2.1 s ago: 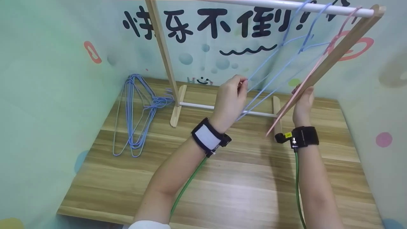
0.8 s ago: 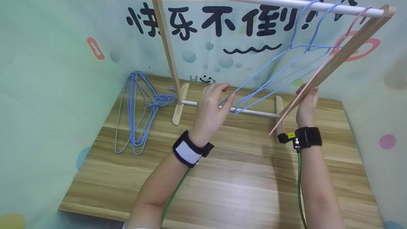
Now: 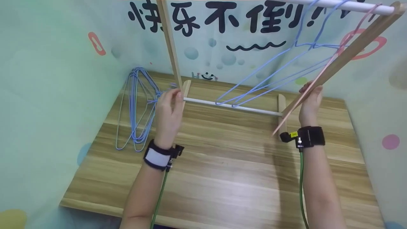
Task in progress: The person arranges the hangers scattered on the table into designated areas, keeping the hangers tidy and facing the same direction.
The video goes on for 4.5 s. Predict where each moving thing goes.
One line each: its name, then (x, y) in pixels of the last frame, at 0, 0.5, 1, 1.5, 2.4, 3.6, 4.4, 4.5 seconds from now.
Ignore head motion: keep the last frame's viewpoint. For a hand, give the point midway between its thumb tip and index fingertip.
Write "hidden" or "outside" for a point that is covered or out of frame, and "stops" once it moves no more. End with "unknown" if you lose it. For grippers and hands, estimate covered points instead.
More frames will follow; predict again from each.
blue wire hanger: (134, 109) (134, 109) (134, 109) (136, 107) (135, 107) (126, 106) (114, 108) (113, 108)
left hand: (180, 87) (144, 100) (130, 115) (131, 121) (130, 125) (110, 118) (83, 124) (79, 125)

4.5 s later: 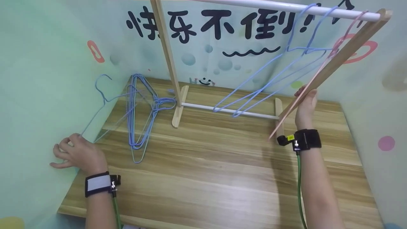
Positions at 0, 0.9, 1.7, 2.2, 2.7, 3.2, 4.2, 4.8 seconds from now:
blue wire hanger: (111, 114) (122, 119) (139, 106) (152, 91) (181, 66) (220, 53) (262, 48) (266, 57)
left hand: (78, 132) (76, 132) (96, 121) (112, 112) (136, 93) (170, 76) (212, 65) (222, 69)

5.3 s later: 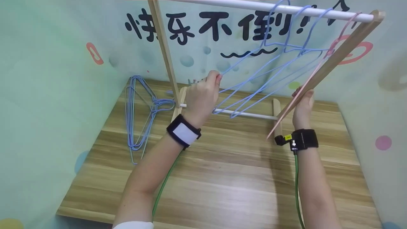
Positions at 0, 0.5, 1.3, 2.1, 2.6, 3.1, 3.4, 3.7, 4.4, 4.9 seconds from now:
blue wire hanger: (262, 62) (262, 63) (262, 65) (260, 67) (258, 68) stops
left hand: (218, 73) (218, 74) (219, 73) (218, 76) (217, 79) (185, 76) (164, 76) (151, 79) (142, 102) (143, 119)

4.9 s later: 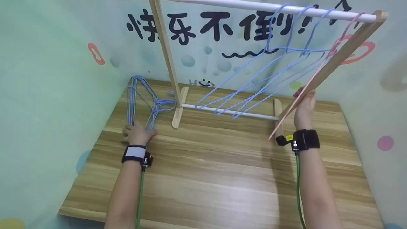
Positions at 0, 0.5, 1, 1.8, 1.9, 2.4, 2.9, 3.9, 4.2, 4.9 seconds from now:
blue wire hanger: (140, 114) (137, 115) (128, 118) (123, 115) (121, 114) (120, 119) (123, 119) (156, 104) (167, 98) (199, 65)
left hand: (144, 119) (139, 121) (136, 122) (112, 116) (110, 116) (100, 116) (101, 113) (130, 100) (140, 93) (172, 61)

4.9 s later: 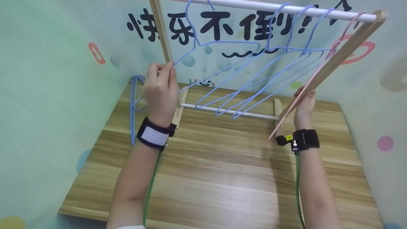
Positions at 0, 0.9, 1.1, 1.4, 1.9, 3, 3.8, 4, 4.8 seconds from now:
blue wire hanger: (199, 64) (233, 58) (237, 57) (240, 57) (242, 61) (244, 66) stops
left hand: (172, 61) (210, 51) (214, 50) (217, 51) (220, 55) (222, 60) (204, 75) (195, 79) (145, 99)

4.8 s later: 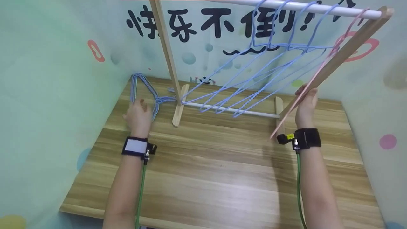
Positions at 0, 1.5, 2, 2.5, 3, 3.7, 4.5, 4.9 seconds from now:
blue wire hanger: (143, 99) (139, 111) (135, 112) (126, 111) (124, 108) (122, 112) (140, 116) (153, 112)
left hand: (145, 98) (141, 125) (135, 125) (123, 121) (110, 122) (93, 127) (87, 125) (103, 118)

